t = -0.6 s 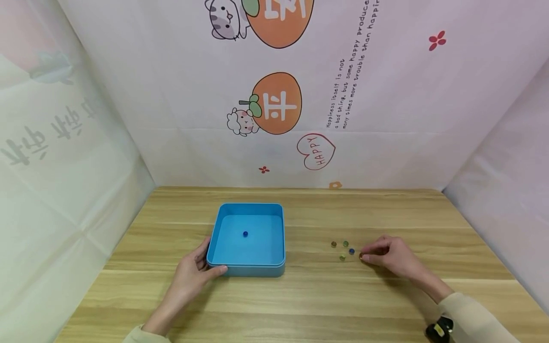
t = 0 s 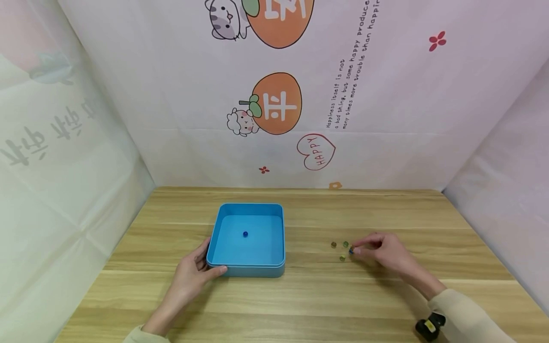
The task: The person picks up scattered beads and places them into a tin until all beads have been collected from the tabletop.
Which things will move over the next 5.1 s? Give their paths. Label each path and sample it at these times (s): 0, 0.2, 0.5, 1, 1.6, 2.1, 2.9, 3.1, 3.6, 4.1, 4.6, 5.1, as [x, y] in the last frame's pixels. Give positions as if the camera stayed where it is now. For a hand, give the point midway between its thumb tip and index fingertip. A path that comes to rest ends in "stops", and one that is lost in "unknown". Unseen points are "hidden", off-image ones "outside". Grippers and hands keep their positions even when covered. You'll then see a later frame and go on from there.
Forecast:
dark brown glass bead: [355, 251] [349, 246] [337, 240] [309, 230] [273, 222] [247, 224] [232, 225] [230, 227] [247, 246] stops
right hand: [358, 249] [353, 246] [343, 240] [317, 230] [280, 222] [256, 223] [242, 223] [241, 224] [250, 218] [281, 222] [315, 235] [351, 241]

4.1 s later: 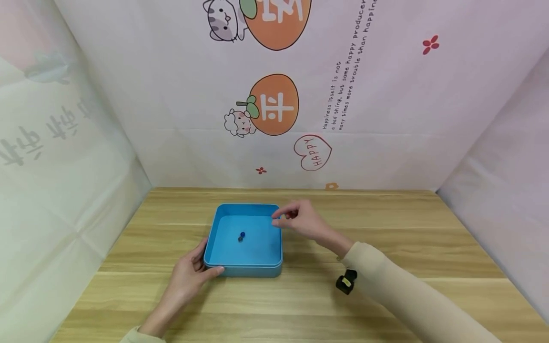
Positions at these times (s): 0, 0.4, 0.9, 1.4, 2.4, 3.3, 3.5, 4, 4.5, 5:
blue glass bead: [348, 252] [348, 252] [348, 252] [348, 252] [348, 251] [348, 252] [348, 252] [347, 248] [340, 241] [324, 233]
right hand: [278, 222] [312, 235] [347, 241] [353, 247] [354, 250] [353, 251] [353, 252] [352, 249] [346, 242] [330, 234]

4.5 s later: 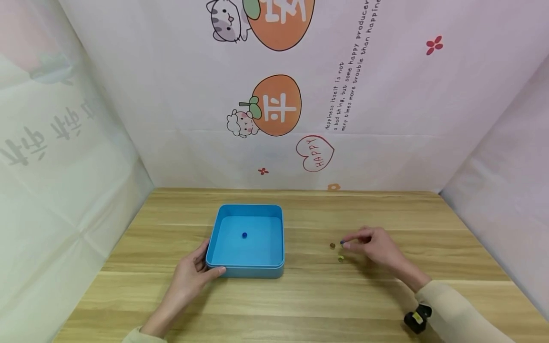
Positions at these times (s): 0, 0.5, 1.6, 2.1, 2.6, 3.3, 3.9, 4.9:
blue glass bead: [342, 242] [326, 234] [280, 218] [256, 217] [241, 219] [235, 222] [234, 230] [240, 246]
right hand: [348, 243] [333, 235] [287, 219] [263, 217] [248, 219] [241, 223] [240, 228] [258, 225]

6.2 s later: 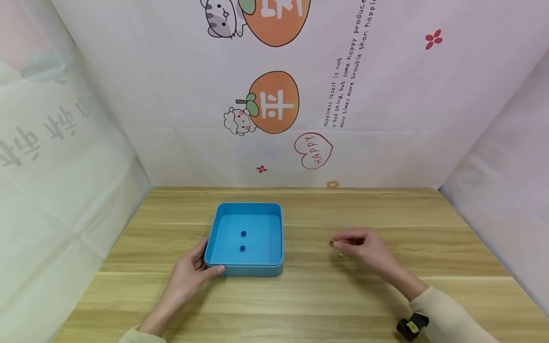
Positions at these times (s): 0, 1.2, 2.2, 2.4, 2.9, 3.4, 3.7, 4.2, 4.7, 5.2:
green glass bead: [343, 243] [343, 243] [343, 242] [344, 243] [344, 242] [341, 236] [335, 232] [321, 224] [303, 217] [279, 213]
right hand: [339, 242] [349, 241] [349, 244] [349, 244] [350, 243] [347, 237] [342, 233] [327, 225] [310, 219] [287, 214]

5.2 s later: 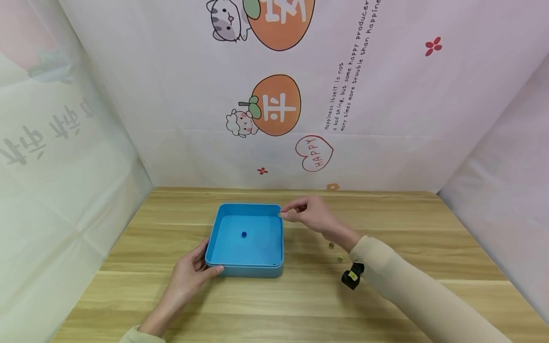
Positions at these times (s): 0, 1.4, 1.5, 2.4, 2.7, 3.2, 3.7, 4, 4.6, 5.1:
green glass bead: [280, 214] [235, 224] [234, 226] [238, 238] stops
right hand: [287, 215] [241, 224] [241, 225] [244, 222] [257, 222] [296, 228] [321, 236] [330, 237] [339, 239] [343, 244]

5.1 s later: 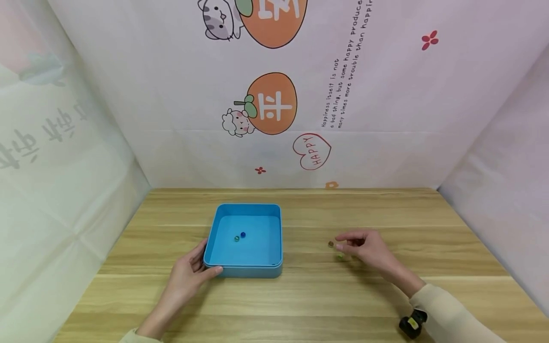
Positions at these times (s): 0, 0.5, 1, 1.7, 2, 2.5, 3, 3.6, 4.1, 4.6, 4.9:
right hand: [341, 243] [344, 248] [347, 250] [346, 254] [345, 255] [346, 256] [345, 257] [345, 258] [346, 258] [347, 253] [346, 251]

